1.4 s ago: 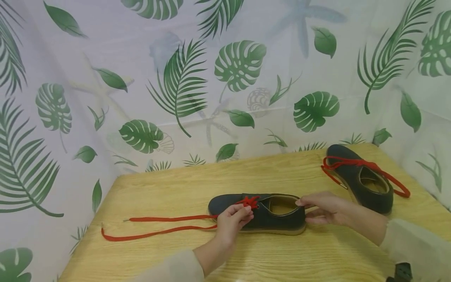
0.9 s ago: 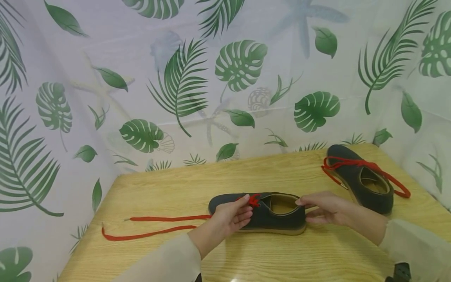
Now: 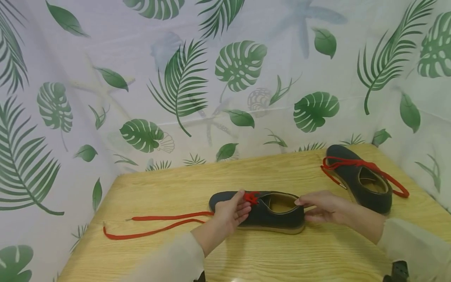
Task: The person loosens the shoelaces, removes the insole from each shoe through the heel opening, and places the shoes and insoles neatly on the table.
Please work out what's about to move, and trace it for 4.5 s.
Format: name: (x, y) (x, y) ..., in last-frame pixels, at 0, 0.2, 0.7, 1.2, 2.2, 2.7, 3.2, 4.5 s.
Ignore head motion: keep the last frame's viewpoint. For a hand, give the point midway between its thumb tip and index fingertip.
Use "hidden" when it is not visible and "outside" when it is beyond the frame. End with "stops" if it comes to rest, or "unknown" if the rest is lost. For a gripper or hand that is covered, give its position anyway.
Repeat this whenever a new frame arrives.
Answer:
red shoelace: (192, 215) (191, 216) (189, 217) (191, 213) (196, 204) (196, 204) (195, 205) (183, 202)
left hand: (252, 190) (253, 191) (250, 189) (241, 182) (246, 177) (232, 175) (219, 177) (166, 192)

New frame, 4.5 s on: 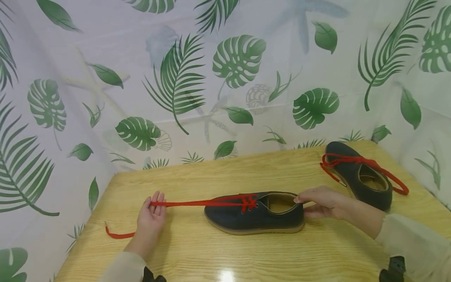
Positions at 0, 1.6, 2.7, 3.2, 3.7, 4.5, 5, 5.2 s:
red shoelace: (180, 204) hidden (167, 219) stops
right hand: (295, 196) (295, 196) (295, 196) (296, 196) (296, 196) (295, 196) (292, 192) (287, 189)

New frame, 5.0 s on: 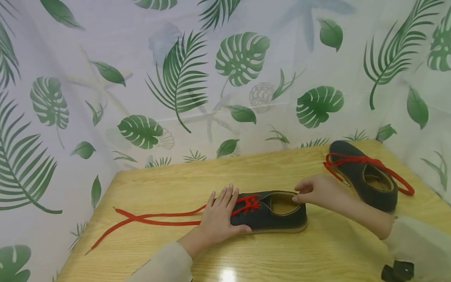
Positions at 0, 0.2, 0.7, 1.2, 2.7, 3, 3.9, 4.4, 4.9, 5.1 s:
tan insole: (283, 208) (283, 208) (283, 208) (283, 208) (280, 208) (283, 206) (282, 203) (287, 200) (295, 196) (295, 197)
right hand: (295, 192) (291, 188) (282, 193) (286, 198) (281, 202) (275, 199) (274, 191) (280, 185) (298, 180) (297, 181)

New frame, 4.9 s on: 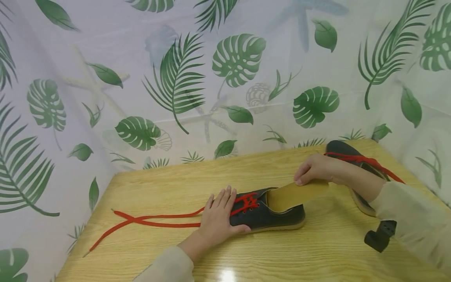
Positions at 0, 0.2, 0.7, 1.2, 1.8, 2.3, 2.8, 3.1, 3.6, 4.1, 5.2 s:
tan insole: (292, 196) (292, 196) (295, 192) (298, 191) (301, 189) (303, 187) (314, 184) (314, 183) (329, 194) (348, 207) (373, 233)
right hand: (295, 179) (294, 180) (291, 200) (299, 197) (306, 195) (295, 198) (311, 186) (299, 198) unknown

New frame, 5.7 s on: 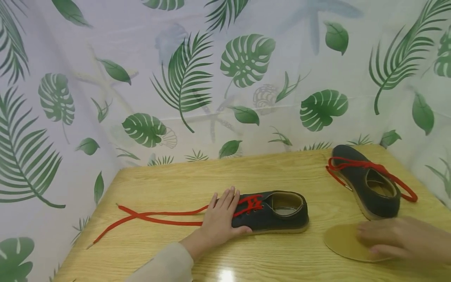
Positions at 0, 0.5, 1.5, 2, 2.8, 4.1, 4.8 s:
navy shoe with red laces: (262, 215) (261, 214) (261, 214) (261, 214) (261, 214) (255, 210) (250, 207)
left hand: (251, 204) (253, 205) (258, 208) (269, 222) (288, 211) (275, 209) (260, 208)
right hand: (358, 234) (335, 215) (319, 193) (310, 188) (287, 189) (284, 196) (276, 200)

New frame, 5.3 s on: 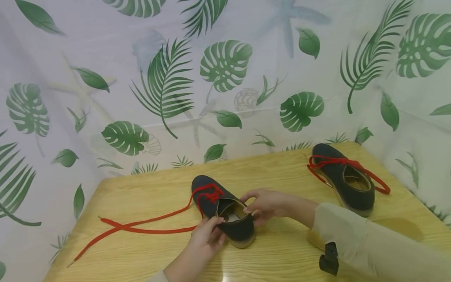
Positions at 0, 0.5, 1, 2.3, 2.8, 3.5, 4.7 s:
navy shoe with red laces: (223, 209) (208, 209) (194, 204) (164, 201) (159, 200) stops
left hand: (226, 210) (211, 209) (198, 205) (165, 200) (162, 200) (155, 196) (181, 189)
right hand: (247, 202) (231, 201) (218, 199) (183, 199) (178, 198) (192, 199) (227, 189)

